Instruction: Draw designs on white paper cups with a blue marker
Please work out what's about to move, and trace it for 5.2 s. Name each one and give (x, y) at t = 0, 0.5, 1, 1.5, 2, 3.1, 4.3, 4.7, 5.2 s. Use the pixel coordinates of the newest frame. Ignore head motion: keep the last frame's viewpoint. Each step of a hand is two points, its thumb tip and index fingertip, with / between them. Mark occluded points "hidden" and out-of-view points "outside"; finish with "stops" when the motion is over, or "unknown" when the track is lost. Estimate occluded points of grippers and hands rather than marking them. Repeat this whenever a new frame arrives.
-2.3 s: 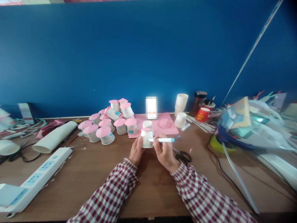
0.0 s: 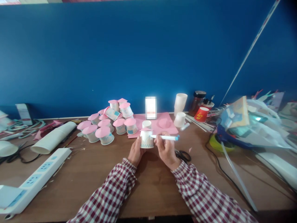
white marker with blue end: (165, 138) (166, 138) (166, 137) (165, 137) (165, 137) (162, 142) stops
right hand: (158, 136)/(157, 139) (159, 136)/(157, 138) (159, 136)/(158, 138) (158, 137)/(157, 140) (158, 136)/(157, 138) (154, 141)/(153, 142) stops

